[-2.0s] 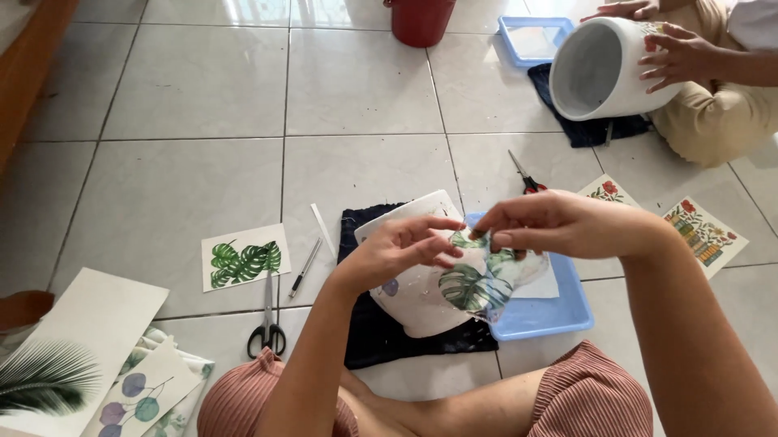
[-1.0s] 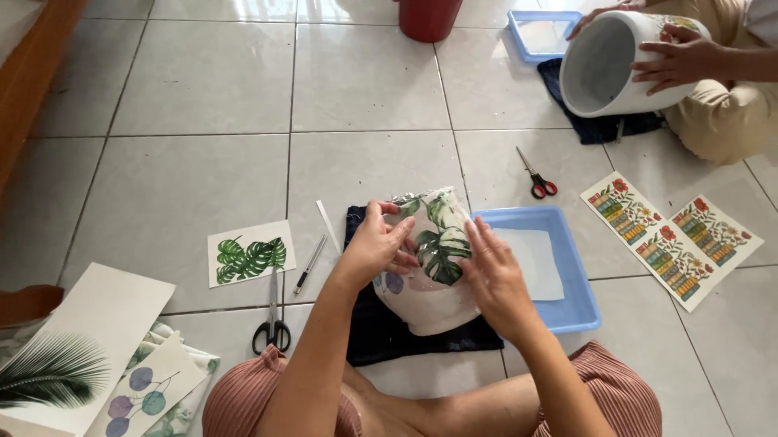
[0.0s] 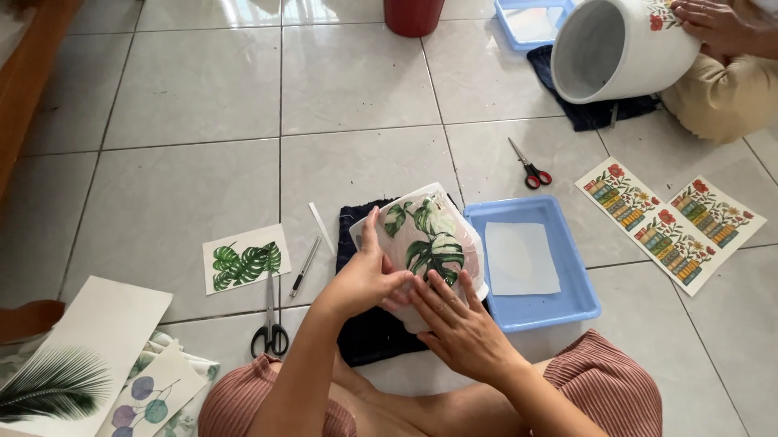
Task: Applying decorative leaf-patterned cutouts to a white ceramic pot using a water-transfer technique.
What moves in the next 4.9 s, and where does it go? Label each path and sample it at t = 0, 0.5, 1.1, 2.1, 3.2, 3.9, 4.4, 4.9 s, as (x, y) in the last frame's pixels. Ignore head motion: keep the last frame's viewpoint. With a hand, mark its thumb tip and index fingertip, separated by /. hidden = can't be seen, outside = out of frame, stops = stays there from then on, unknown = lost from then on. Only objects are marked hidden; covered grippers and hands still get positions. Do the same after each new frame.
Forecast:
monstera leaf decal with pink background: (429, 243) (427, 244) (427, 253) (425, 249) (432, 232) (426, 232) (449, 241) (445, 249)
left hand: (406, 272)/(370, 207) (386, 204)/(397, 211) (394, 213)/(389, 228) (409, 223)/(402, 215) (409, 221)/(409, 198) (399, 207)/(399, 196) (408, 208)/(403, 194) (397, 217)/(391, 216)
right hand: (421, 331)/(416, 289) (453, 241)/(448, 204) (449, 218)/(440, 186) (437, 234)/(431, 196) (425, 251)/(420, 218) (425, 212)/(411, 197) (443, 177)/(430, 166) (413, 206)/(408, 203)

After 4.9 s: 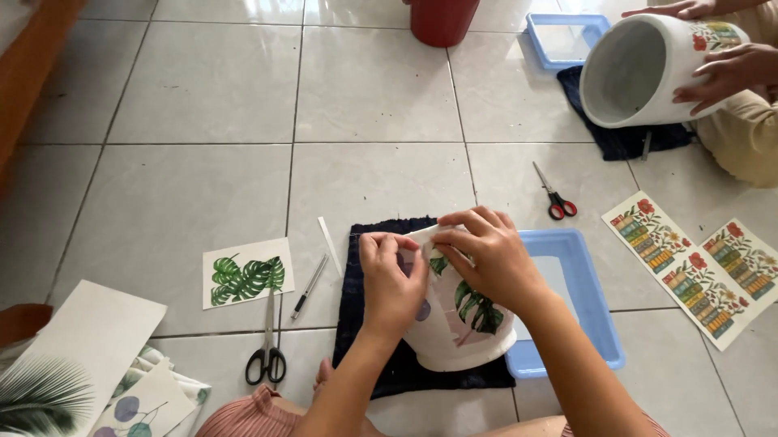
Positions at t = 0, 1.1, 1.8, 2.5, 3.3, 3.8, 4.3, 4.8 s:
monstera leaf decal with pink background: (470, 294) (476, 299) (477, 289) (473, 292) (466, 277) (454, 286) (451, 288) (460, 291)
left hand: (419, 252)/(412, 251) (436, 265)/(426, 254) (441, 266)/(432, 266) (430, 265)/(415, 271) (426, 265)/(409, 252) (419, 246)/(405, 232) (415, 239)/(412, 243) (433, 255)/(412, 246)
right hand: (439, 244)/(434, 241) (446, 258)/(442, 246) (442, 251)/(444, 249) (432, 251)/(429, 236) (430, 346)/(432, 301) (475, 284)/(470, 242) (480, 265)/(478, 228) (504, 296)/(539, 261)

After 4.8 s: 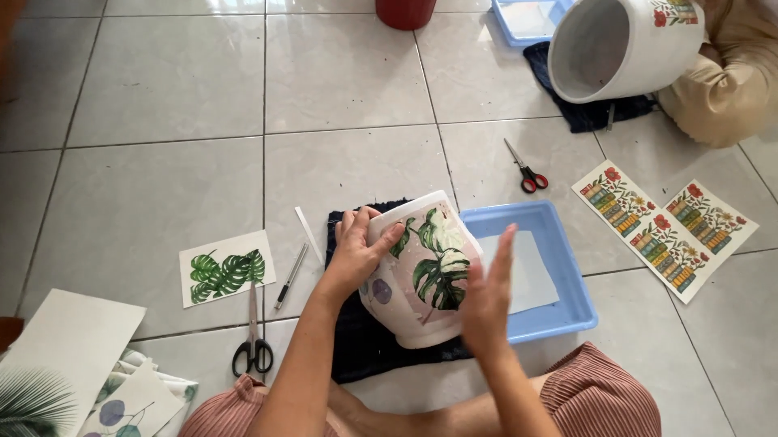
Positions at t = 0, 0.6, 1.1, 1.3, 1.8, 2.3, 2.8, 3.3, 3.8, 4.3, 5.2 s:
monstera leaf decal with pink background: (433, 263) (426, 262) (428, 265) (432, 269) (429, 263) (432, 264) (426, 247) (414, 262) (412, 266) (419, 264) (429, 261)
left hand: (404, 230)/(384, 224) (418, 277)/(383, 203) (422, 295)/(386, 198) (414, 279)/(383, 200) (384, 239)/(372, 198) (369, 239)/(366, 201) (369, 221)/(379, 217) (384, 223)/(377, 224) (367, 211)/(376, 225) (390, 226)/(376, 224) (412, 315)/(402, 236)
right hand: (473, 265)/(506, 228) (451, 268)/(470, 227) (462, 243)/(458, 208) (482, 266)/(479, 228) (456, 321)/(471, 273) (499, 246)/(487, 214) (397, 278)/(390, 235) (425, 246)/(426, 204) (413, 254)/(417, 212) (427, 239)/(421, 202) (431, 354)/(423, 317)

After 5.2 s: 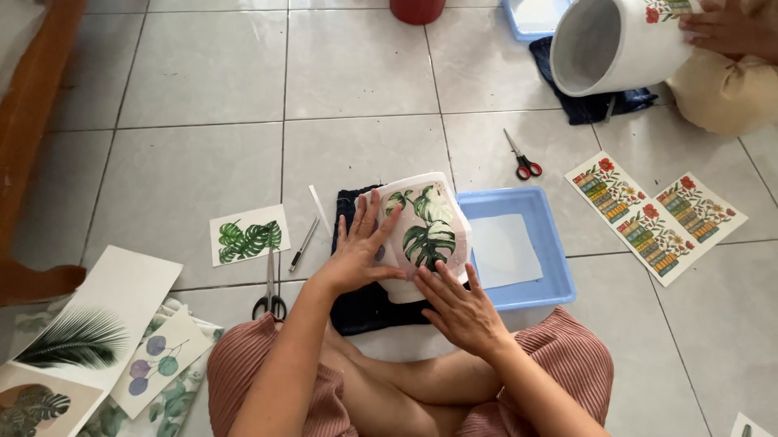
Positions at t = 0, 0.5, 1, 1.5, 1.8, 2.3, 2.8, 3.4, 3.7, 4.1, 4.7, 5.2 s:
white ceramic pot with purple leaf pattern: (415, 237) (418, 238) (408, 237) (409, 241) (416, 237) (406, 240) (410, 251) (410, 261) (421, 263) (435, 256) (431, 253) (425, 255)
monstera leaf decal with pink background: (423, 229) (424, 231) (415, 233) (410, 236) (422, 229) (406, 236) (412, 245) (429, 255) (451, 253) (476, 237) (472, 234) (465, 225)
left hand: (406, 277)/(400, 207) (413, 284)/(400, 208) (407, 291)/(393, 210) (405, 259)/(393, 207) (404, 248)/(393, 204) (362, 200)/(360, 179) (358, 204)/(356, 191) (327, 195)/(367, 194) (394, 211)/(394, 198) (422, 218)/(410, 210) (418, 209)/(416, 208) (403, 204)/(416, 205)
right hand: (422, 311)/(415, 277) (448, 286)/(459, 246) (433, 220)/(425, 188) (416, 217)/(413, 182) (456, 198)/(445, 178) (467, 230)/(461, 209) (474, 246)/(462, 232) (491, 257)/(490, 238) (454, 277)/(463, 246) (437, 310)/(433, 279) (429, 310)/(432, 277) (424, 279)/(435, 236)

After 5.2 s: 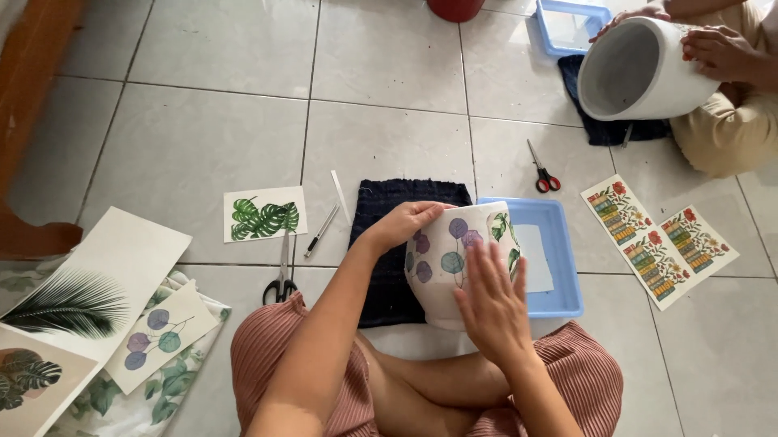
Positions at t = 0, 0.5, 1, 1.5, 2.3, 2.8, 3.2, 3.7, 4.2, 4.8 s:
white ceramic pot with purple leaf pattern: (461, 265) (453, 267) (453, 264) (452, 266) (452, 265) (450, 263) (454, 260) (448, 263) (457, 267) (438, 260)
monstera leaf decal with pink background: (506, 240) (498, 241) (496, 232) (496, 232) (495, 236) hidden hidden hidden hidden (486, 242)
left hand: (443, 211)/(453, 212) (439, 199)/(450, 211) (456, 235)/(450, 223) (452, 227)/(449, 227) (455, 244)/(446, 225) (446, 216)/(448, 220) (447, 211)/(438, 219) (436, 191)/(445, 212) (448, 231)/(443, 223) (433, 236)/(429, 207)
right hand: (460, 289)/(477, 247) (434, 273)/(444, 230) (439, 288)/(447, 248) (443, 269)/(454, 227) (448, 287)/(455, 243) (492, 315)/(520, 291) (444, 311)/(448, 274) (423, 273)/(442, 233) (512, 278)/(538, 252) (431, 312)/(448, 275)

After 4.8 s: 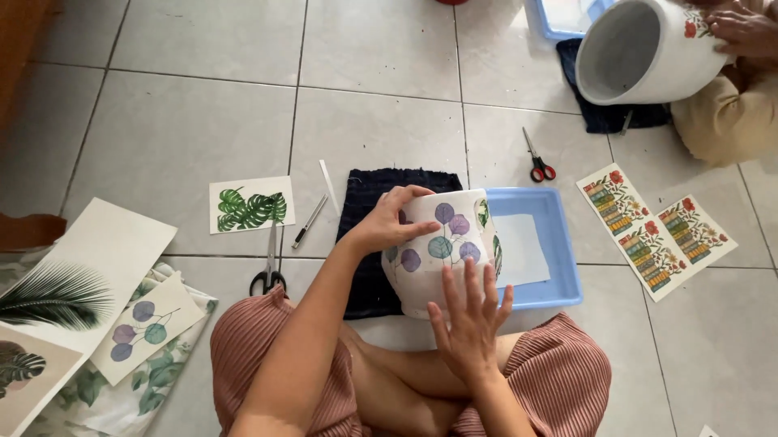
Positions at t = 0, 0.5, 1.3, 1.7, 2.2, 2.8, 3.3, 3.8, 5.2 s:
white ceramic pot with purple leaf pattern: (440, 252) (436, 261) (410, 257) (419, 232) (443, 236) (451, 230) (449, 224) (447, 230) (420, 225)
monstera leaf decal with pink background: (489, 233) (482, 245) (434, 253) (467, 212) hidden hidden hidden hidden hidden
left hand: (434, 229)/(431, 198) (437, 222)/(416, 217) (411, 196)/(410, 204) (467, 192)/(454, 189) (510, 192)/(488, 196) (466, 173)/(463, 176) (465, 173)/(461, 175) (469, 189)/(463, 191) (414, 187)/(417, 174)
right hand: (433, 305)/(450, 267) (418, 307)/(439, 265) (456, 307)/(436, 305) (468, 267)/(465, 268) (472, 286)/(470, 285) (423, 249)/(466, 213) (413, 239)/(455, 200) (516, 260)/(517, 258) (475, 189)/(485, 210)

